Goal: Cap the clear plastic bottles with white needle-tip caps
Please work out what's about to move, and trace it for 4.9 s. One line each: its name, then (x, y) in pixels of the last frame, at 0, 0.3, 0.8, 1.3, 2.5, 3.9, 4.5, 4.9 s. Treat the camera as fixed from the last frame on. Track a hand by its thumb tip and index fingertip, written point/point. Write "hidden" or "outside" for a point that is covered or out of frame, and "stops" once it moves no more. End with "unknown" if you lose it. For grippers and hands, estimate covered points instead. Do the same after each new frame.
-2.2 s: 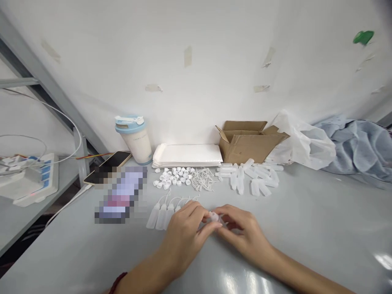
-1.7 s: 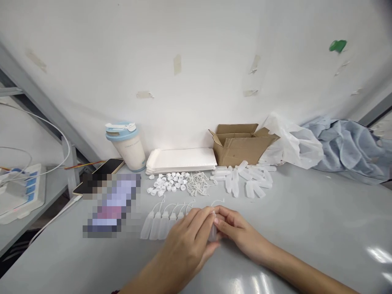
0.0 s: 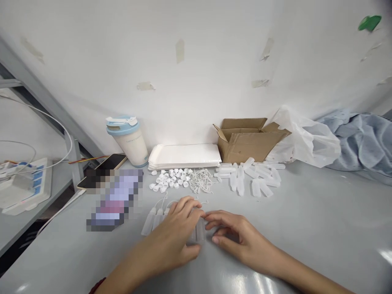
clear plastic bottle: (266, 189) (266, 189) (266, 189) (266, 189) (224, 223) (224, 226) (222, 222) (222, 220)
white needle-tip cap: hidden hidden hidden hidden (208, 211) (212, 220) (217, 213) (218, 210)
left hand: (196, 243)/(208, 224) (202, 209)/(200, 197) (196, 198)/(198, 187) (185, 187)/(186, 173) (206, 214)/(210, 211) (215, 219)/(215, 223) (204, 216)/(215, 215) (220, 230)/(224, 218)
right hand: (214, 237)/(201, 219) (217, 224)/(208, 216) (259, 180)/(251, 180) (271, 179)/(269, 181) (223, 230)/(218, 221) (224, 234)/(213, 221) (222, 232)/(215, 211) (219, 224)/(216, 214)

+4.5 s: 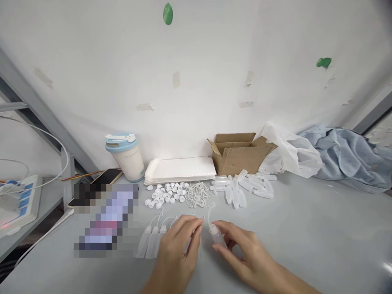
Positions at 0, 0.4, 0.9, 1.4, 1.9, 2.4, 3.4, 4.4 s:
clear plastic bottle: (219, 238) (219, 236) (211, 241) (209, 251) (208, 246) (206, 242) stops
white needle-tip cap: (213, 229) (214, 225) (208, 226) (207, 226) (205, 227) stops
left hand: (201, 233)/(211, 230) (216, 247)/(220, 233) (210, 249)/(216, 234) (208, 261)/(216, 236) (202, 254)/(213, 236) (205, 266)/(204, 222) (206, 231)/(199, 209) (188, 209)/(191, 194)
right hand: (218, 249)/(211, 227) (216, 240)/(212, 230) (214, 246)/(207, 234) (217, 247)/(208, 237) (216, 246)/(208, 234) (216, 246)/(209, 231) (219, 232)/(214, 222) (246, 194)/(237, 196)

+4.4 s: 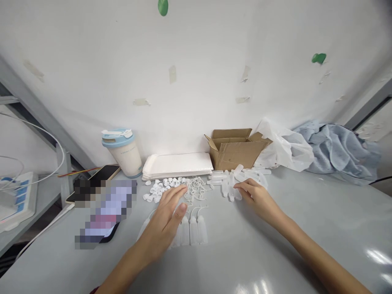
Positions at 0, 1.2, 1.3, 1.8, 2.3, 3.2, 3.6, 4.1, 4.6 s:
clear plastic bottle: (238, 194) (242, 194) (242, 192) (242, 193) (235, 200) (226, 205) (222, 210) (222, 208) (223, 211)
white needle-tip cap: hidden hidden hidden hidden hidden (213, 191) (213, 194) (215, 199) (218, 200)
left hand: (185, 202)/(188, 188) (178, 194)/(185, 187) (176, 193)/(183, 186) (187, 198)/(190, 194) (213, 206)/(214, 211) (215, 193)/(217, 197) (214, 195)/(218, 198) (214, 201)/(220, 202) (215, 221)/(223, 202)
right hand: (241, 188)/(233, 189) (238, 190)/(237, 194) (238, 189)/(237, 194) (240, 189)/(237, 194) (237, 195)/(232, 199) (227, 205)/(223, 192) (226, 211)/(219, 195) (225, 211)/(218, 202) (225, 210)/(217, 202)

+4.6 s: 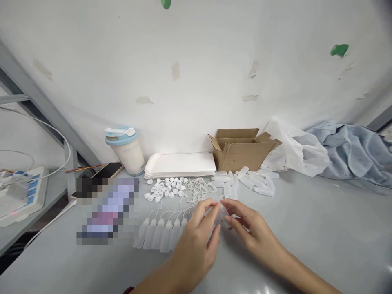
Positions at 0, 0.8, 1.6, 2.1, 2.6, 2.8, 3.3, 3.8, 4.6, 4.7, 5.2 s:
clear plastic bottle: (224, 216) (223, 223) (216, 232) (212, 235) stops
white needle-tip cap: (220, 204) (218, 209) hidden hidden (209, 221) stops
left hand: (215, 227)/(225, 207) (224, 229)/(221, 209) (210, 244)/(218, 224) (207, 244)/(217, 227) (208, 245)/(215, 228) (205, 245)/(214, 230) (188, 202)/(193, 199) (173, 207)/(186, 204) (175, 197)/(182, 193) (178, 196)/(180, 194) (189, 200)/(189, 206)
right hand: (227, 216)/(218, 206) (222, 216)/(217, 211) (222, 221)/(211, 210) (224, 217)/(216, 214) (222, 221)/(215, 219) (223, 222)/(214, 218) (231, 206)/(225, 206) (245, 196)/(232, 191) (243, 200)/(231, 194) (243, 200)/(231, 195) (239, 203)/(231, 198)

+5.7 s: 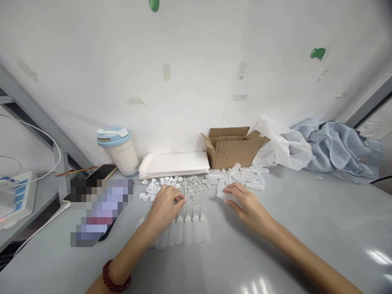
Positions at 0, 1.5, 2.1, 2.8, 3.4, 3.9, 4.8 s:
clear plastic bottle: (228, 196) (219, 211) (221, 220) (218, 217) (218, 219) (217, 227) (212, 230)
white needle-tip cap: (183, 199) (211, 210) (212, 216) (212, 213) (214, 206) (215, 213) hidden
left hand: (183, 197)/(185, 202) (204, 207)/(206, 216) (210, 218)/(212, 220) (211, 219)/(211, 226) (216, 227)/(220, 207) (214, 235)/(220, 221) (212, 239)/(219, 220)
right hand: (228, 198)/(222, 194) (220, 217)/(210, 203) (218, 225)/(206, 214) (215, 222)/(210, 212) (219, 209)/(209, 213) (220, 216)/(218, 224) (221, 223)/(209, 223)

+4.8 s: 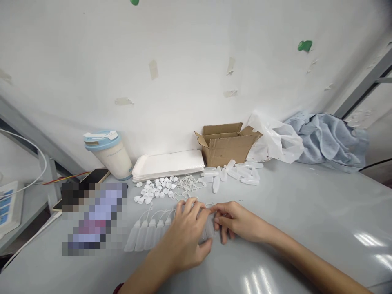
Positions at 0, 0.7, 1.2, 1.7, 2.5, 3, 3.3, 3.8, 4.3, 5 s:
clear plastic bottle: (216, 185) (216, 185) (218, 187) (219, 190) (218, 193) (210, 202) (209, 202) (210, 208) (208, 212) (211, 214)
white needle-tip cap: hidden hidden hidden hidden (182, 184) (200, 200) (199, 200) (202, 207) (200, 208) (203, 209)
left hand: (209, 237)/(215, 218) (178, 200)/(187, 197) (173, 209)/(193, 202) (178, 207)/(191, 204) (174, 196)/(185, 188) (192, 208)/(199, 198) (190, 203)/(195, 196) (202, 206)/(201, 208) (201, 204)/(199, 206) (203, 211)/(210, 215)
right hand: (217, 220)/(206, 221) (226, 190)/(220, 193) (232, 190)/(212, 186) (232, 189)/(215, 188) (224, 192)/(215, 190) (215, 207)/(208, 200) (215, 208)/(207, 200) (215, 212)/(206, 202) (214, 217)/(204, 207) (214, 220)/(204, 206)

